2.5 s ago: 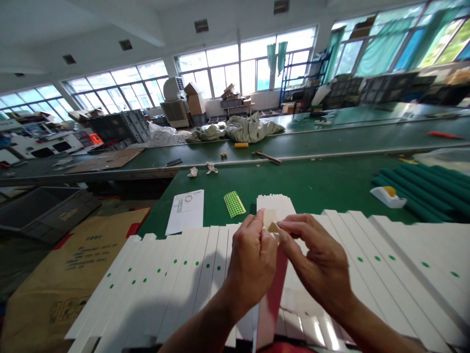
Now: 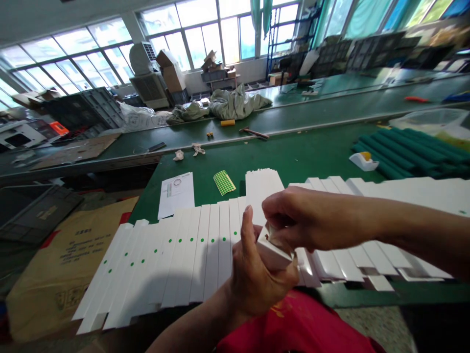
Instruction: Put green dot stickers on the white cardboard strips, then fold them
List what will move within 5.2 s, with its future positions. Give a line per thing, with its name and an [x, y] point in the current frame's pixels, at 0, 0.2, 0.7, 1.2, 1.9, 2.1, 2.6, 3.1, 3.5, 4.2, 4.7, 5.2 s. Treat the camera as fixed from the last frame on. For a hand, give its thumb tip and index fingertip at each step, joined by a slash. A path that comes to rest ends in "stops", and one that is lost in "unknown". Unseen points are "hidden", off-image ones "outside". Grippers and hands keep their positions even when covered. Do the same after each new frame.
long white cardboard box: [272, 261] [271, 263] [251, 242] [216, 179] [209, 167] stops
long white cardboard box: hidden hidden hidden [263, 211] [265, 214] [265, 217] [251, 177] [257, 215] [264, 225] [248, 232] [244, 240] [244, 239]
left hand: [280, 253]/[248, 210] [282, 256]/[244, 213] [265, 217]/[240, 189] [259, 177]/[237, 167] [285, 210]/[275, 190] [283, 211]/[273, 189] [263, 181]/[251, 170] [266, 220]/[264, 198] [264, 230]/[272, 202] [244, 196]/[246, 175] [240, 192]/[249, 181] [234, 198]/[236, 180]
right hand: [284, 238]/[291, 236] [281, 243]/[290, 235] [272, 184]/[283, 201] [271, 216]/[279, 214] [280, 187]/[270, 174] [277, 187]/[270, 176] [255, 231]/[249, 209] [261, 231]/[251, 210] [279, 202]/[276, 191] [256, 190]/[259, 184] [254, 197]/[246, 197] [246, 195]/[249, 193]

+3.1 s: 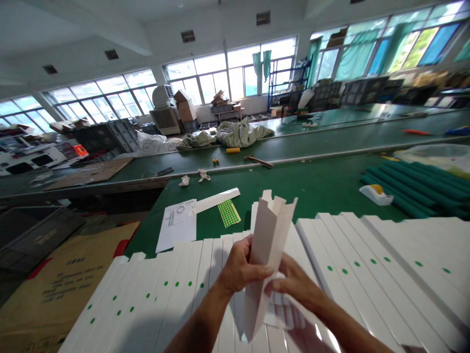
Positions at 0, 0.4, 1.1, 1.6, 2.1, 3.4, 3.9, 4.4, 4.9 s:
long white cardboard box: [264, 263] [273, 284] [256, 295] [251, 305] [251, 301] [260, 305] [261, 303] [225, 197] [214, 206]
left hand: [275, 273]/[272, 242] [274, 293]/[280, 249] [250, 245]/[252, 220] [246, 239]/[255, 226] [239, 246]/[242, 223] [277, 296]/[229, 247] [287, 317]/[226, 249] [241, 206]/[222, 180] [271, 245]/[251, 225]
right hand: [270, 286]/[257, 253] [289, 258]/[285, 242] [263, 241]/[267, 234] [261, 250]/[253, 250] [253, 244]/[255, 242] [269, 283]/[260, 274] [256, 286]/[266, 271] [282, 272]/[277, 250] [277, 284]/[277, 264]

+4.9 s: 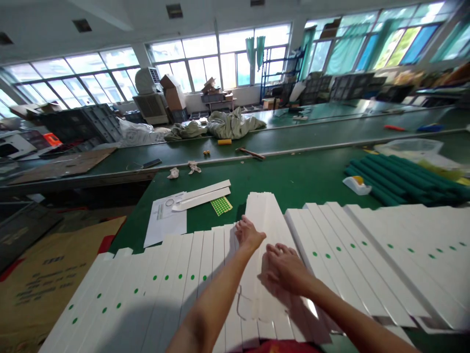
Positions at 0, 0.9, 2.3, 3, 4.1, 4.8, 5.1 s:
long white cardboard box: [261, 250] [270, 259] [247, 282] [233, 320] [225, 349] [202, 339] outside
left hand: [261, 235]/[242, 216] [281, 260]/[260, 215] [268, 243]/[263, 224] [251, 239]/[255, 233] [239, 241]/[247, 222] [268, 286]/[231, 239] [270, 296]/[241, 246]
right hand: [266, 272]/[267, 252] [284, 203]/[282, 204] [290, 240]/[275, 209] [264, 249]/[262, 223] [255, 244]/[254, 254] [244, 261]/[234, 262] [250, 287]/[240, 271]

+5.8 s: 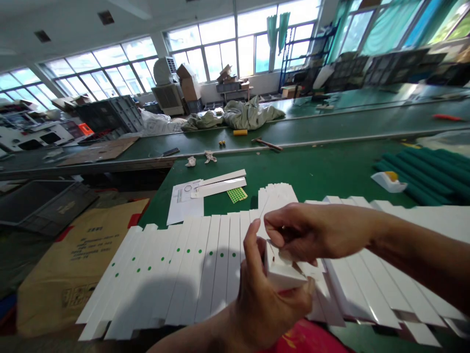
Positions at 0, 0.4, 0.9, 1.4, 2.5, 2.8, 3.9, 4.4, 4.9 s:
long white cardboard box: [281, 273] [263, 262] [226, 192] [225, 197] stops
long white cardboard box: hidden hidden [272, 238] [272, 239] [263, 228] [261, 246] [263, 261] [255, 262] [257, 262]
left hand: [299, 279]/[254, 223] [278, 262]/[250, 225] [273, 220]/[255, 201] [285, 243]/[267, 212] [271, 199]/[266, 188] [261, 190]/[253, 187] unknown
right hand: [291, 257]/[290, 247] [279, 204]/[290, 215] [282, 259]/[276, 244] [301, 208]/[286, 204] [250, 266]/[256, 264] [258, 278]/[253, 252] [279, 216]/[268, 206] [271, 214]/[263, 215] [263, 210]/[262, 208]

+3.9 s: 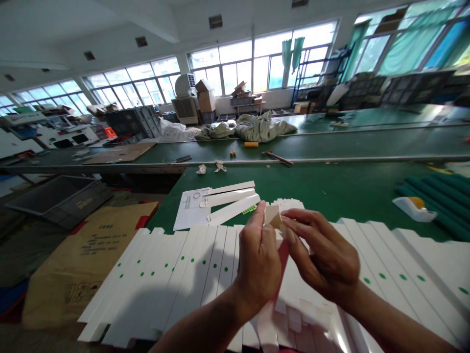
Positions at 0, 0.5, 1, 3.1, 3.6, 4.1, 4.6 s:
long white cardboard box: [274, 279] [266, 280] [267, 280] [282, 279] [271, 254] [271, 260] [251, 273]
right hand: [292, 235]/[282, 224] [284, 232]/[275, 232] [275, 226]/[274, 224] [286, 244]/[289, 245] [274, 280]/[262, 230] [263, 276]/[256, 237] [243, 286]/[240, 243]

